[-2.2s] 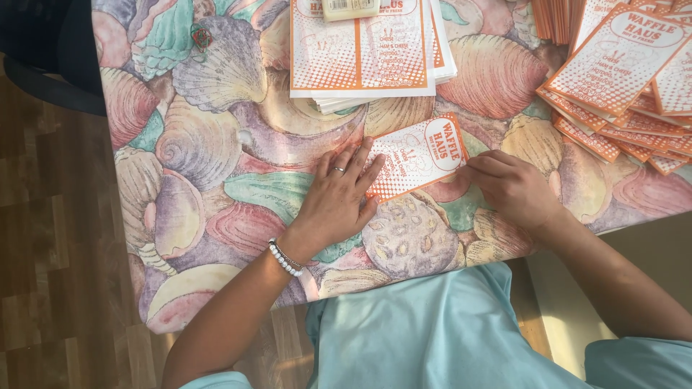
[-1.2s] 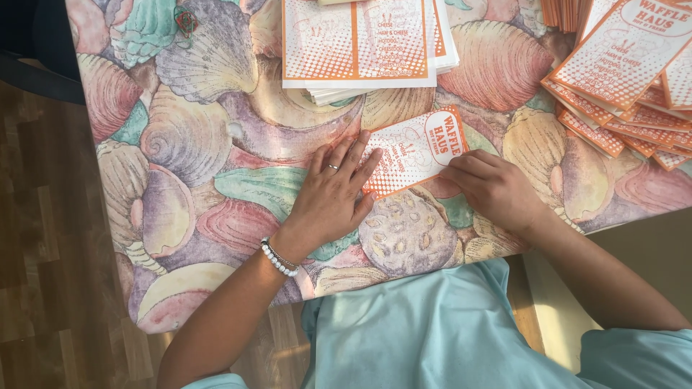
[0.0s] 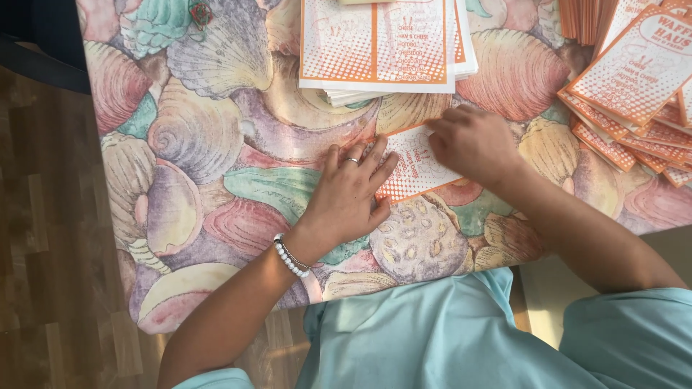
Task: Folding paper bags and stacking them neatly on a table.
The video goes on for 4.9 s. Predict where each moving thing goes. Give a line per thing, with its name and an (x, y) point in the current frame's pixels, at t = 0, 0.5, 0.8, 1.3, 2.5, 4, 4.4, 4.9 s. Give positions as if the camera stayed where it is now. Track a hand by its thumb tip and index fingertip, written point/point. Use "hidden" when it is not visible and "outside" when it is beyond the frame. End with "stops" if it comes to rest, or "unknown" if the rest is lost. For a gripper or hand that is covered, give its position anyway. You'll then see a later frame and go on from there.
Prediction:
folded orange and white Waffle Haus paper bag: (419, 160) (425, 159) (427, 160) (425, 158) (535, 92) outside stops
left hand: (386, 199)/(397, 156) (388, 202)/(402, 164) (387, 202)/(395, 159) (389, 202)/(396, 159) (472, 111)/(469, 115) (339, 96)/(334, 74) (342, 86)/(334, 85) (339, 65)/(326, 49)
right hand: (438, 133)/(428, 129) (456, 195)/(443, 190) (461, 194)/(447, 191) (411, 151)/(388, 130) (540, 119)/(610, 61) (406, 23)/outside (382, 57)/(371, 65) (365, 75)/(362, 69)

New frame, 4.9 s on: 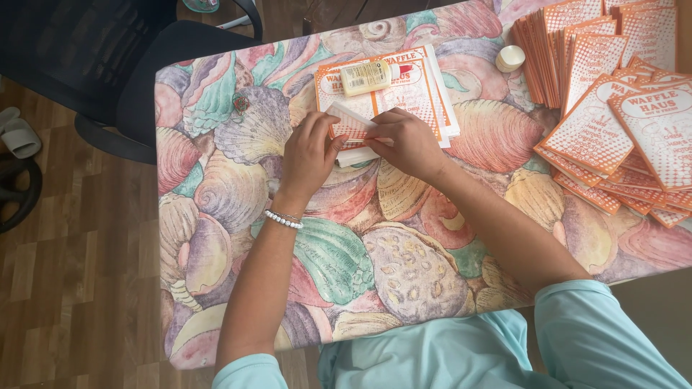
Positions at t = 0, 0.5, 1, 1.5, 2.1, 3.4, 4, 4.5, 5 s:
thin bunch of unfolded printed bag sheets: (377, 106) (378, 106) (381, 102) (382, 105) (382, 110) (380, 115) (390, 144) stops
left hand: (348, 136)/(338, 124) (350, 138)/(331, 123) (350, 143)/(344, 139) (349, 138)/(346, 129) (337, 129)/(346, 122) (321, 115)/(323, 112) (323, 156)/(333, 151) (318, 161)/(329, 158) (323, 159)/(327, 149)
right hand: (370, 141)/(368, 136) (374, 137)/(373, 132) (379, 129)/(380, 123) (370, 141)/(374, 130) (365, 106)/(356, 65) (418, 122)/(432, 62) (435, 152)/(447, 129) (429, 154)/(451, 107) (431, 154)/(445, 130)

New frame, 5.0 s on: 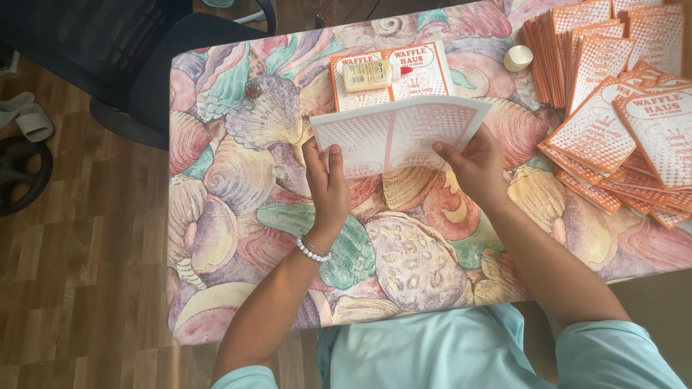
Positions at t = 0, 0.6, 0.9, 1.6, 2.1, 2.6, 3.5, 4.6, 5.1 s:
thin bunch of unfolded printed bag sheets: (394, 136) (390, 139) (390, 139) (390, 135) (383, 135) (386, 143) (390, 140) (416, 233) (409, 226)
left hand: (331, 145)/(335, 136) (327, 155)/(336, 152) (329, 146)/(339, 145) (328, 145)/(338, 144) (329, 148)/(335, 160) (326, 155)/(336, 153) (332, 152)/(337, 154) (319, 193)/(319, 179) (348, 194)/(351, 190)
right hand: (435, 147)/(449, 123) (432, 149)/(442, 133) (430, 148)/(438, 135) (429, 143)/(464, 86) (366, 114)/(371, 89) (430, 125)/(428, 100) (463, 116)/(465, 88) (388, 183)/(385, 178) (384, 183)/(381, 178)

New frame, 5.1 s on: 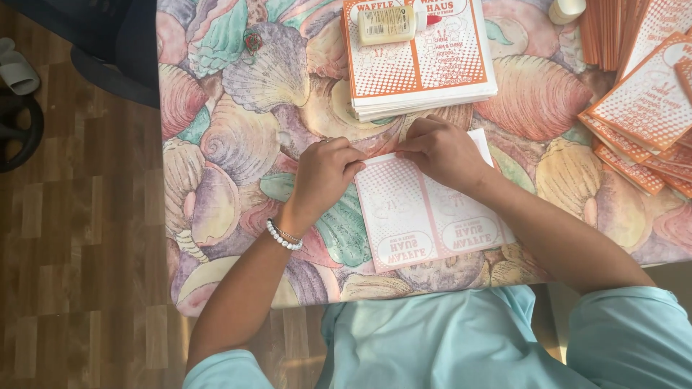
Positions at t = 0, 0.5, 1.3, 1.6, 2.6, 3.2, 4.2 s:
left hand: (361, 164)/(364, 161) (360, 162)/(364, 160) (359, 162)/(367, 162) (362, 165)/(373, 166) (369, 170)/(370, 169) (354, 170)/(349, 180) (387, 192)/(399, 158)
right hand: (402, 153)/(398, 147) (404, 153)/(399, 148) (423, 157)/(419, 157) (422, 162)/(415, 162) (423, 166)/(401, 163) (424, 167)/(394, 162) (448, 162)/(437, 156)

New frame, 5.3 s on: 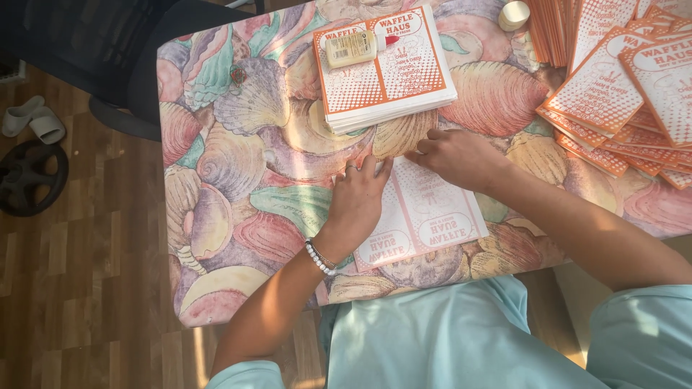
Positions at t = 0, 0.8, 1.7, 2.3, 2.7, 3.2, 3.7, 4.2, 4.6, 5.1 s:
thin bunch of unfolded printed bag sheets: (409, 209) (409, 208) (408, 205) (407, 208) (406, 209) (405, 202) (412, 206) (426, 156) (394, 134) (400, 145)
left hand: (366, 186)/(388, 161) (383, 181)/(393, 157) (387, 184)/(403, 159) (349, 194)/(360, 173) (344, 196)/(354, 174) (342, 189)/(364, 166) (405, 180)/(401, 149) (394, 145)/(385, 149) (361, 150)/(363, 139) (363, 156)/(362, 169)
right hand: (429, 157)/(417, 156) (439, 154)/(428, 155) (469, 146)/(465, 143) (408, 173)/(405, 174) (430, 158)/(432, 161) (410, 163)/(411, 168) (450, 146)/(439, 147) (508, 88)/(483, 92) (451, 94)/(466, 68) (331, 104)/(333, 111)

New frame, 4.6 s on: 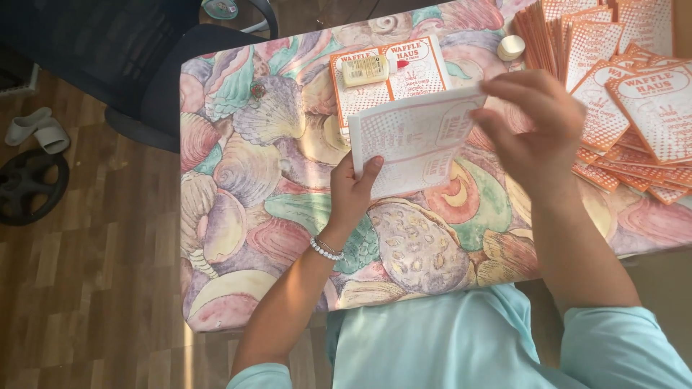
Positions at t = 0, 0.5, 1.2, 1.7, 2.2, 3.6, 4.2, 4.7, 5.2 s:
thin bunch of unfolded printed bag sheets: (413, 144) (419, 153) (409, 221) (410, 218) (408, 219) (409, 219) (410, 219) (409, 220) (414, 224)
left hand: (380, 159)/(380, 150) (382, 163)/(379, 177) (366, 203)/(354, 182) (366, 200)/(353, 177) (365, 202)/(347, 176) (365, 200)/(354, 174) (366, 202)/(355, 173) (367, 197)/(344, 164) (367, 197)/(377, 171)
right hand: (470, 106)/(483, 86) (360, 113)/(362, 119) (356, 174)/(354, 167) (357, 172)/(355, 168) (360, 174)/(357, 169) (374, 180)/(377, 180) (374, 180)/(375, 179) (373, 182)/(372, 181) (439, 164)/(431, 169)

